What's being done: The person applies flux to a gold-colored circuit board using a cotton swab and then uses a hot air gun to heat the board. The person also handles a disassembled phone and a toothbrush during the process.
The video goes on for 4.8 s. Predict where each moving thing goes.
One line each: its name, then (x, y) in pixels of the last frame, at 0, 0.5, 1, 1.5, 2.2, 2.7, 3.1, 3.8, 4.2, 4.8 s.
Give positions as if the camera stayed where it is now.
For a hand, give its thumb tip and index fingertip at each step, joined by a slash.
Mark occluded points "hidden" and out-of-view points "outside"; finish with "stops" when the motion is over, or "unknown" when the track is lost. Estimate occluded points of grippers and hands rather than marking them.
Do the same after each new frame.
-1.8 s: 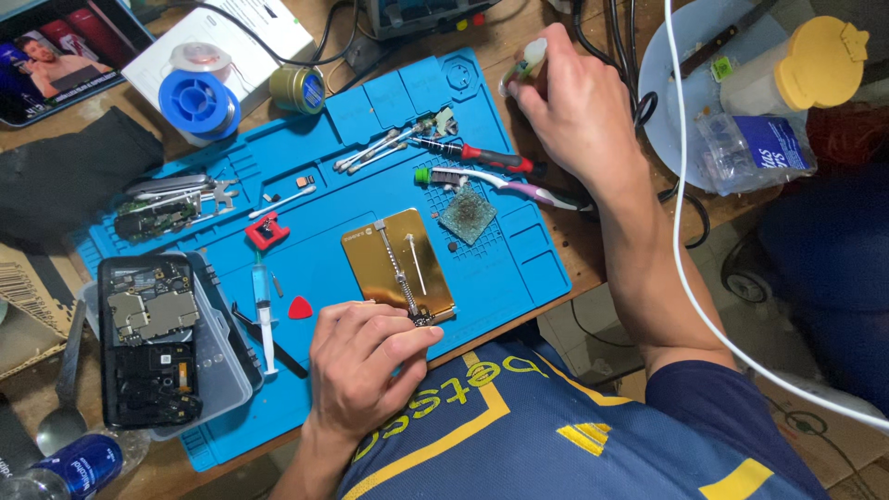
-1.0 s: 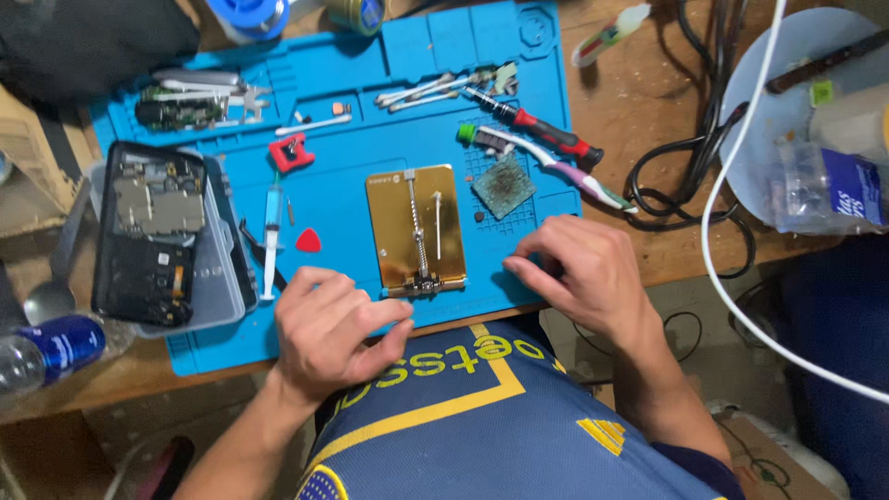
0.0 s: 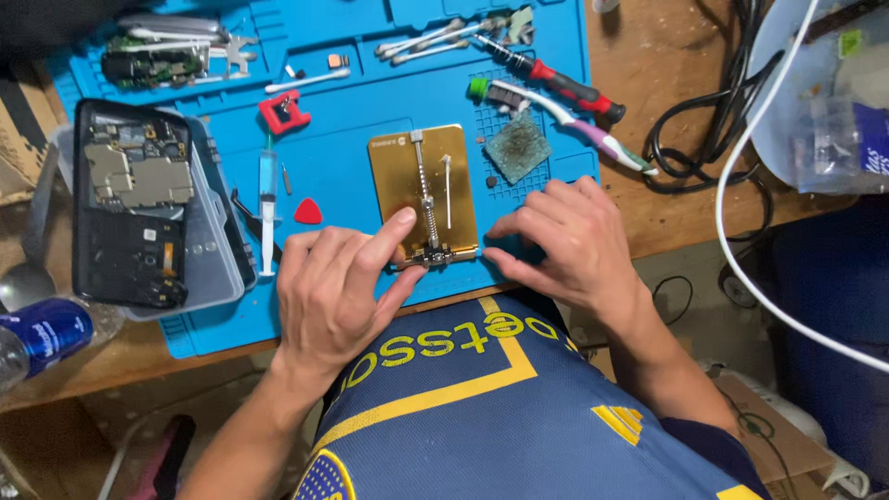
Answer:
black hot air gun: hidden hidden hidden outside outside outside outside outside outside (438, 147)
left hand: (418, 261)/(410, 212) (415, 257)/(407, 209) (431, 266)/(395, 217) (421, 292)/(418, 281) (416, 306)/(410, 296) (415, 306)/(409, 294) (414, 304)/(410, 295) (420, 305)/(413, 300) (423, 321)/(416, 307) (500, 296)/(479, 224)
right hand: (483, 248)/(496, 235) (476, 249)/(484, 240) (621, 289)/(656, 288) (642, 258)/(627, 214) outside outside outside (714, 98)/(774, 50) (654, 171)/(737, 84) (556, 206)/(619, 124)

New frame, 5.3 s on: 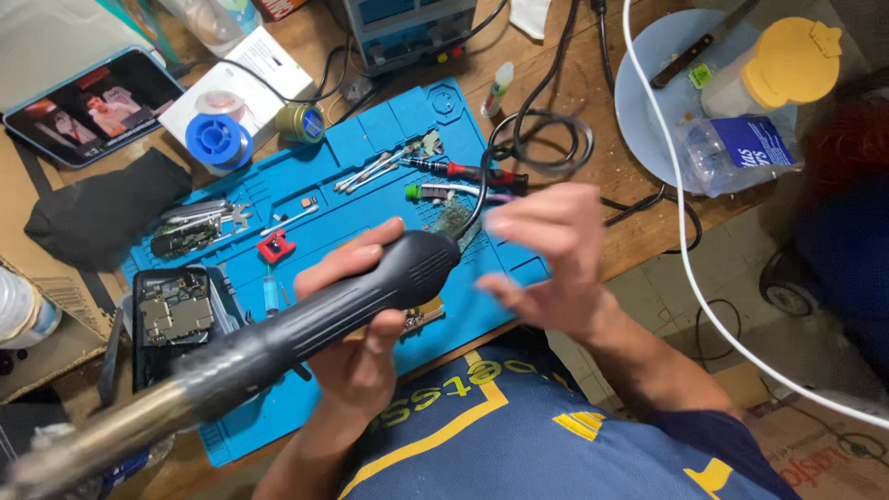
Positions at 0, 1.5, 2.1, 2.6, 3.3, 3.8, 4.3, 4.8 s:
black hot air gun: (285, 342) (77, 450) (180, 382) (281, 360) (349, 359) (398, 388) (414, 380) (423, 306)
left hand: (392, 323)/(369, 258) (136, 492)/(212, 403) (244, 425)/(284, 355) (355, 375)/(368, 314) (419, 377)/(433, 310) (415, 422)/(399, 363) (423, 413)/(400, 358) (373, 426)/(374, 407)
right hand: (478, 287)/(498, 226) (629, 131)/(627, 107) (582, 160)/(616, 119) (586, 214)/(611, 217) (492, 361)/(437, 301) (498, 377)/(458, 326) (487, 388)/(439, 326) (484, 332)/(455, 266)

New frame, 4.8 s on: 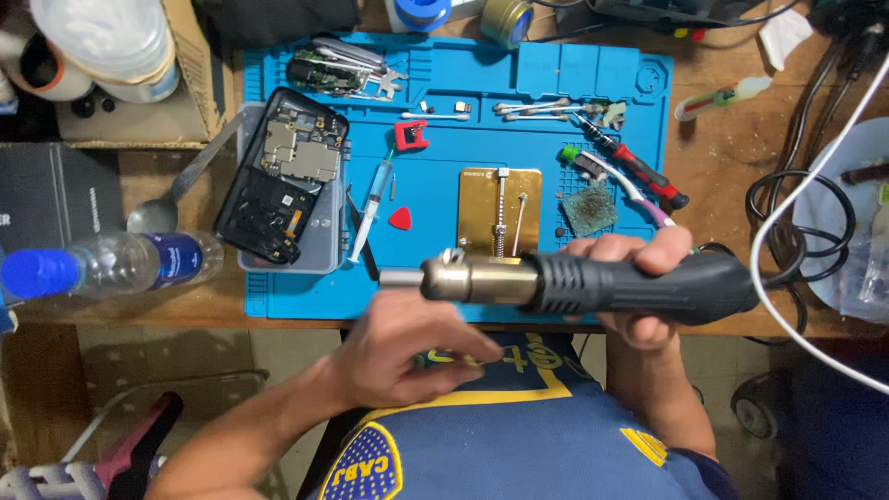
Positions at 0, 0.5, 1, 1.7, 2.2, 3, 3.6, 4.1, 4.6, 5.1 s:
black hot air gun: (597, 285) (593, 253) (616, 260) (667, 228) (743, 208) (725, 232) (754, 211) (770, 200) (772, 202) (764, 205)
gold circuit board holder with clamped board: (500, 212) (500, 212) (500, 212) (500, 212) (500, 212) (500, 212) (501, 233) (502, 223) (494, 195) (494, 195)
left hand: (485, 371)/(495, 354) (433, 324)/(449, 309) (437, 309)/(444, 296) (438, 303)/(447, 292) (445, 303)/(450, 287) (418, 303)/(423, 277) (491, 297)/(463, 280) (501, 278)/(490, 258) (496, 253)/(477, 230) (498, 255)/(475, 232)
right hand: (649, 342)/(657, 263) (656, 303)/(657, 242) (667, 309)/(651, 242) (727, 285)/(681, 195) (826, 275)/(778, 169) (804, 255)/(770, 195) (854, 252)/(814, 184) (875, 238)/(828, 173) (877, 244)/(835, 178) (875, 245)/(825, 179)

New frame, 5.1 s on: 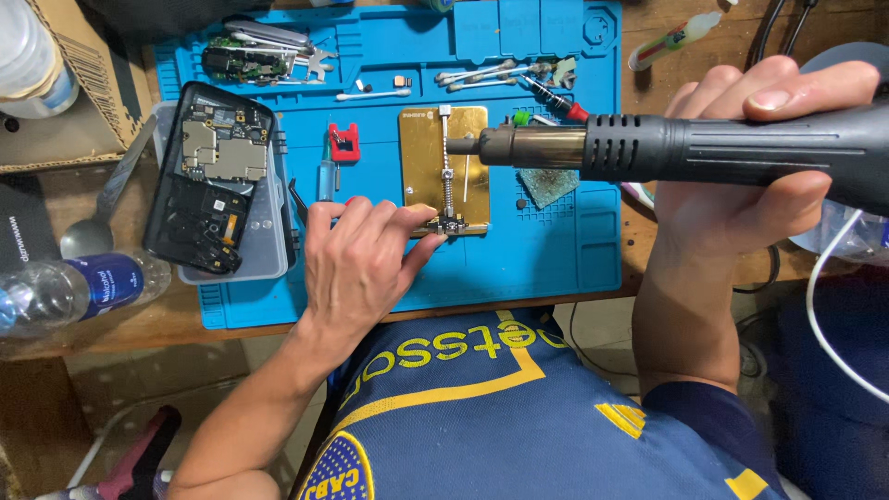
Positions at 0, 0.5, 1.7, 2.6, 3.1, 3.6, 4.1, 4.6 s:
black hot air gun: (706, 150) (738, 152) (691, 162) (683, 158) (689, 159) (708, 146) (713, 152) (745, 182)
black curved tweezers: (297, 201) (297, 201) (297, 201) (318, 268) (394, 307) (389, 284) (413, 288) (428, 288)
syringe with white plunger: (325, 182) (325, 182) (325, 182) (309, 209) (327, 202) stops
left hand: (448, 235)/(424, 213) (431, 263)/(422, 231) (303, 250)/(319, 270) (311, 294)/(311, 306) (374, 335)/(354, 346) (368, 308)/(350, 331) (380, 304)/(378, 301) (424, 290)/(412, 282)
right hand: (820, 182)/(770, 114) (828, 176)/(767, 113) (799, 191)/(761, 124) (797, 185)/(741, 122) (817, 189)/(753, 119) (835, 193)/(772, 110) (843, 201)/(751, 131) (851, 211)/(778, 140)

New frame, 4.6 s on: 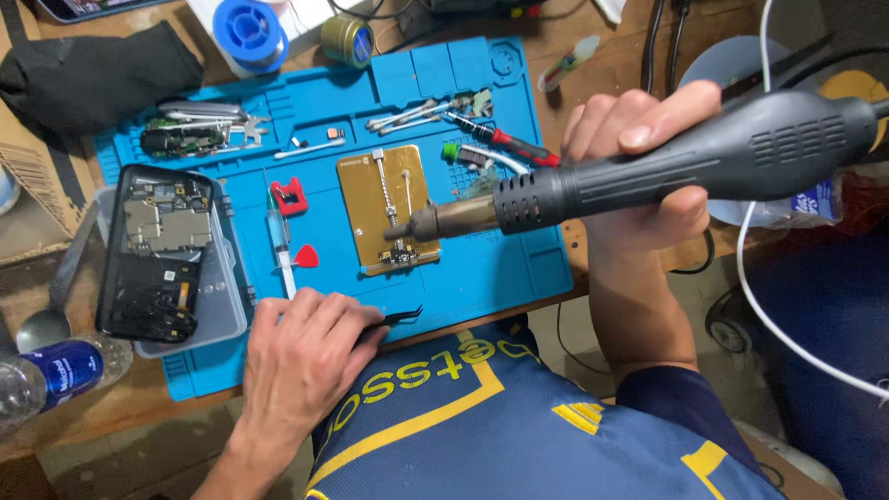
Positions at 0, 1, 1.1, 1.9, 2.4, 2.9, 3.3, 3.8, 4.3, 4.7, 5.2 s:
black hot air gun: (618, 182) (563, 164) (565, 156) (553, 190) (513, 200) (524, 218) (515, 230) (522, 224) (517, 226) (524, 223) (524, 223)
black curved tweezers: (389, 321) (395, 310) (403, 312) (385, 295) (377, 305) (378, 296) (375, 297) (377, 291) (378, 281) (380, 281) (386, 278)
left hand: (386, 324)/(373, 317) (392, 327)/(384, 306) (398, 331)/(393, 307) (379, 304)/(378, 294) (372, 315)/(370, 306) (371, 305)/(371, 300) (357, 301)/(371, 298) (362, 297)/(369, 297) (367, 290)/(370, 292) (364, 290)/(371, 293) (358, 290)/(376, 282)
right hand: (693, 194)/(639, 143) (626, 170)/(593, 112) (612, 168)/(575, 114) (595, 203)/(571, 135) (474, 242)/(471, 182) (473, 256)/(467, 195) (454, 274)/(446, 212) (461, 266)/(454, 203) (446, 271)/(442, 213) stops

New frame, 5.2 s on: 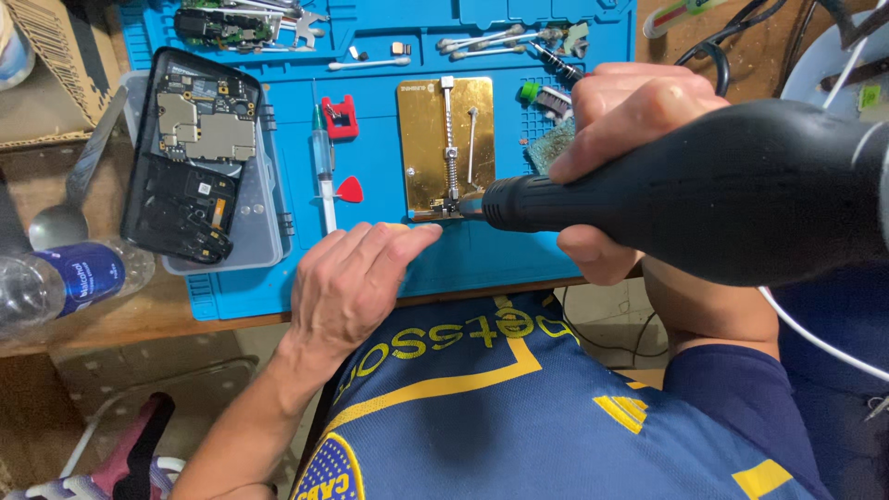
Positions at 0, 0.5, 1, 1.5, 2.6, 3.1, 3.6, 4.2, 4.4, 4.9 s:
black curved tweezers: (444, 226) (443, 236) (442, 246) (447, 234) (449, 225) (391, 245) stops
left hand: (412, 235)/(432, 229) (412, 232)/(429, 220) (432, 234)/(436, 229) (430, 230)/(443, 216) (435, 231)/(439, 224) (434, 226)/(436, 224) (429, 225)/(437, 222) (426, 227)/(439, 224) stops

